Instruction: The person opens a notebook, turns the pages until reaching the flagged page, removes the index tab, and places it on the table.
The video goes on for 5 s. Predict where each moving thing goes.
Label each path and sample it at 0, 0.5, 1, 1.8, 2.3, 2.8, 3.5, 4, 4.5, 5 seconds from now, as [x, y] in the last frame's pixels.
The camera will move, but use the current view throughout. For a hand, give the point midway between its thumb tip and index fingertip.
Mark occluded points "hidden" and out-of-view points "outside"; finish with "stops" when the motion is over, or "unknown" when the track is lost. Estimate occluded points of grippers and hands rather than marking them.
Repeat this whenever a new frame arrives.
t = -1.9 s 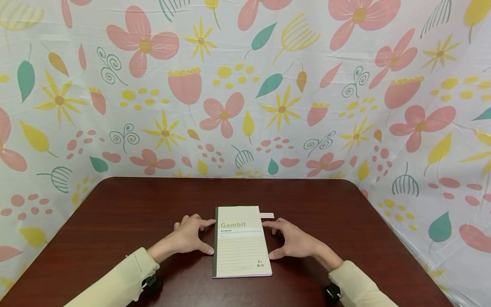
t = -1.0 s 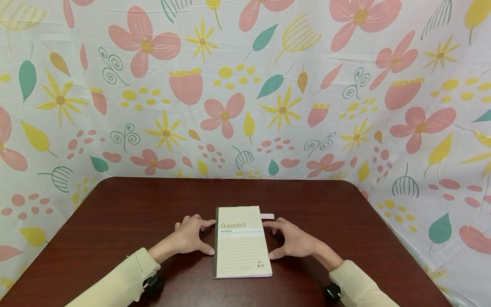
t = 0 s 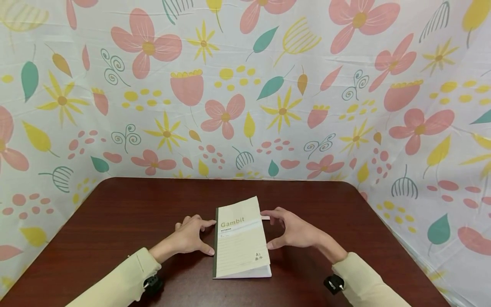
cream Gambit notebook: [241, 240] [241, 239] [241, 239] [239, 239] [237, 240] [231, 238] [222, 238] [218, 238] [221, 238] [223, 240]
left hand: [224, 238] [224, 237] [223, 231] [231, 200] [224, 198] [214, 200] [194, 208] [183, 217] [182, 225] [184, 230]
right hand: [271, 228] [266, 223] [259, 218] [244, 212] [230, 214] [220, 221] [242, 231] [258, 238] [264, 237] [267, 238]

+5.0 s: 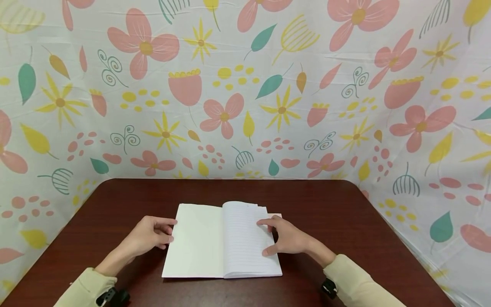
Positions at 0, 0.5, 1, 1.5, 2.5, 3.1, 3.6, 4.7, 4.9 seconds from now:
right hand: [267, 238] [269, 238] [271, 238] [269, 237] [267, 238] [260, 238] [252, 238] [237, 236] [235, 236]

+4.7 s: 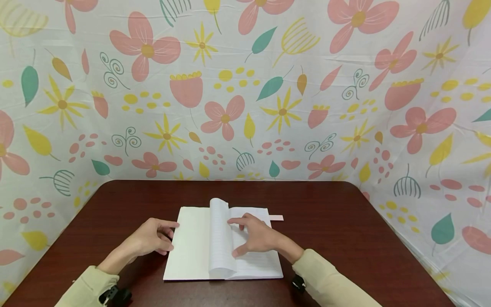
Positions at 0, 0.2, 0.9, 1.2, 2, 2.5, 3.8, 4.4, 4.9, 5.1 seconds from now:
right hand: [238, 238] [235, 238] [228, 237] [226, 236] [219, 234] [219, 243] [229, 244] [252, 242] [270, 241] [274, 242]

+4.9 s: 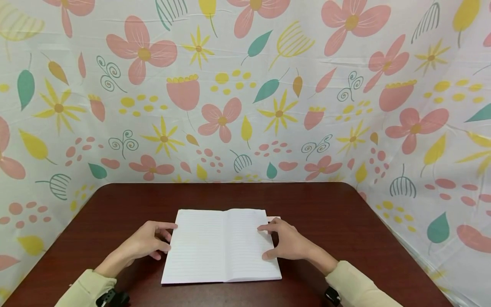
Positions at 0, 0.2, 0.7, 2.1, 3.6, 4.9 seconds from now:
right hand: [268, 242] [272, 243] [276, 244] [273, 245] [253, 243] [230, 240]

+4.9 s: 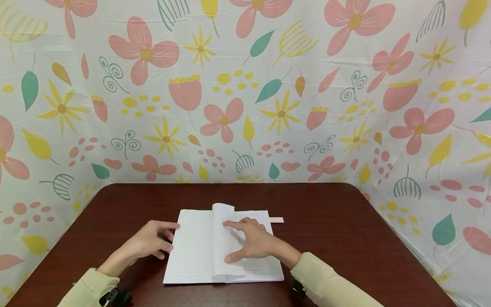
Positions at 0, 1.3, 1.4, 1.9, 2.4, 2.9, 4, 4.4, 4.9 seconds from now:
right hand: [232, 241] [226, 228] [225, 228] [217, 224] [213, 238] [213, 246] [225, 241] [240, 237] [263, 237]

